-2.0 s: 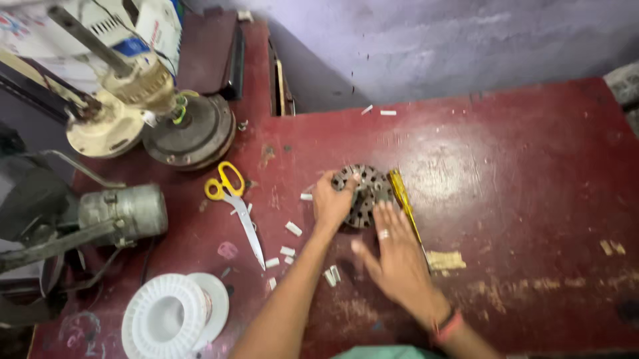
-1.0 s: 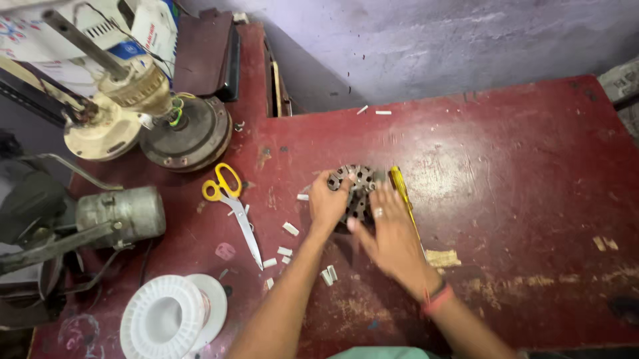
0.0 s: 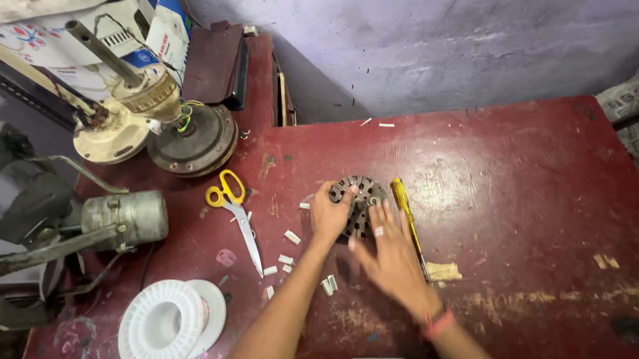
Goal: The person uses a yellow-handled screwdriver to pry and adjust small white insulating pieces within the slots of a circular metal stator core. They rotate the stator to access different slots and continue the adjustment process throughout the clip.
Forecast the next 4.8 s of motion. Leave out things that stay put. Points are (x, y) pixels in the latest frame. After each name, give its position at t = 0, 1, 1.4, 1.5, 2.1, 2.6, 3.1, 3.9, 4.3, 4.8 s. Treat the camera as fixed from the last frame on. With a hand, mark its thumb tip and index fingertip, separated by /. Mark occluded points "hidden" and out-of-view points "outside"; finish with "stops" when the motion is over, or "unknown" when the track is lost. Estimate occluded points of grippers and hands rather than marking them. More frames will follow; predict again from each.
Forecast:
small dark sandpaper strip: hidden hidden hidden (379, 210) (376, 189) (377, 208) (377, 210) (377, 210) (379, 210) (382, 197)

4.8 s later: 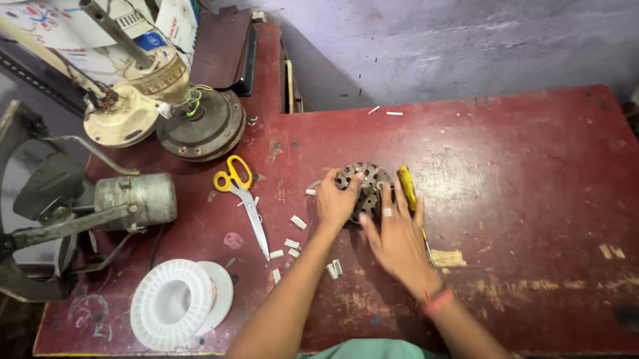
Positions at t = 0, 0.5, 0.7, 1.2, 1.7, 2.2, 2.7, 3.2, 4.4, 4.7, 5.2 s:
round slotted metal stator core: (364, 191) (364, 193) (366, 193) (364, 191) (363, 192) (364, 194) (377, 193) (377, 197) (374, 194) (376, 194) (370, 198)
small dark sandpaper strip: (387, 183) (392, 171) (391, 198) (387, 184) (383, 170) (385, 177) (404, 207) (403, 189) hidden hidden hidden
left hand: (360, 174)/(344, 173) (361, 176)/(344, 174) (361, 174)/(345, 170) (360, 174)/(345, 173) (362, 176)/(346, 175) (361, 174)/(347, 173) (383, 196)/(369, 184) (384, 200)/(378, 180) (379, 197)/(372, 186) (382, 196)/(375, 186) (384, 195)/(378, 183)
right hand: (363, 220)/(390, 188) (370, 216)/(399, 187) (365, 227)/(395, 193) (361, 220)/(389, 190) (365, 219)/(388, 190) (371, 208)/(390, 180) (399, 207)/(407, 184) (412, 202)/(413, 189) (391, 188)/(388, 177) (388, 178)/(393, 181) (383, 177)/(388, 181)

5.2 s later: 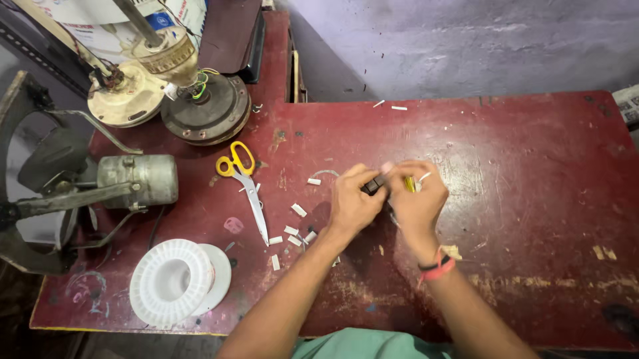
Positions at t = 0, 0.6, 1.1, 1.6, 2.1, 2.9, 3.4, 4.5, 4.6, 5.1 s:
small dark sandpaper strip: hidden (414, 172) (409, 167) (405, 163) hidden hidden hidden hidden hidden (406, 165)
left hand: (389, 182)/(384, 170) (386, 180)/(380, 174) (382, 183)/(380, 172) (375, 180)/(376, 168) (381, 181)/(378, 169) (384, 182)/(382, 165) (385, 179)/(380, 167) (381, 176)/(374, 164) stops
right hand: (390, 165)/(395, 168) (390, 162)/(393, 168) (383, 163)/(394, 173) (381, 186)/(379, 170) (395, 181)/(393, 161) (399, 179)/(394, 163) (398, 174)/(396, 162) (392, 170)/(390, 160) (386, 177)/(383, 162) (381, 183)/(373, 167)

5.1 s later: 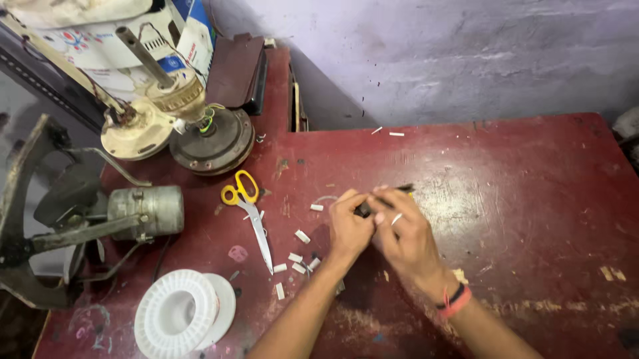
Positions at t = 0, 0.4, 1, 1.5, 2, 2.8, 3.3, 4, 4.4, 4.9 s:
round slotted metal stator core: (364, 208) (373, 200) (373, 202) (375, 198) (374, 202) (371, 199) (369, 192) (376, 188) (371, 189) (371, 191)
left hand: (378, 199)/(372, 196) (379, 202)/(376, 192) (380, 201)/(374, 189) (381, 201)/(372, 191) (382, 202)/(378, 190) (381, 203)/(376, 192) (380, 195)/(380, 182) stops
right hand: (379, 206)/(371, 191) (394, 193)/(386, 188) (400, 202)/(391, 186) (397, 204)/(389, 185) (395, 206)/(388, 188) (392, 204)/(392, 191) (389, 208)/(384, 184) (400, 196)/(395, 174) (392, 195)/(388, 172) (391, 197)/(388, 175)

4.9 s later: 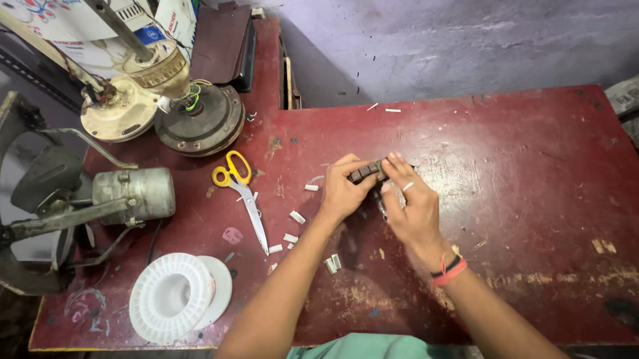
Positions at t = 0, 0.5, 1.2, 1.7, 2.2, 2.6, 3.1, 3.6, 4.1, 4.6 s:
small dark sandpaper strip: (409, 168) (411, 169) (392, 157) (398, 157) (405, 157) (409, 159) (398, 160) (386, 161) (397, 159) (407, 156)
right hand: (389, 177)/(385, 155) (383, 186)/(383, 161) (399, 169)/(396, 156) (396, 161)/(394, 161) (384, 164)/(387, 156) (390, 155)/(392, 152) (388, 152)/(390, 149) (381, 154)/(391, 147) (375, 152)/(386, 144) (387, 148)/(390, 165)

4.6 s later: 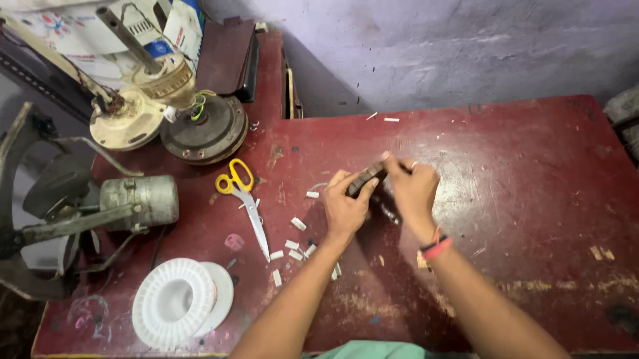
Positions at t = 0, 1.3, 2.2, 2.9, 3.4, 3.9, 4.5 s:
round slotted metal stator core: (367, 178) (365, 188) (374, 185) (360, 192) (366, 184) stops
left hand: (372, 183)/(363, 173) (377, 188)/(371, 173) (375, 194)/(377, 169) (366, 190)/(370, 171) stops
right hand: (383, 159)/(387, 176) (382, 171)/(390, 167) (381, 171)/(382, 164) (367, 166)/(374, 159) (376, 164)/(374, 170) (373, 166)/(373, 171) (373, 168)/(373, 173)

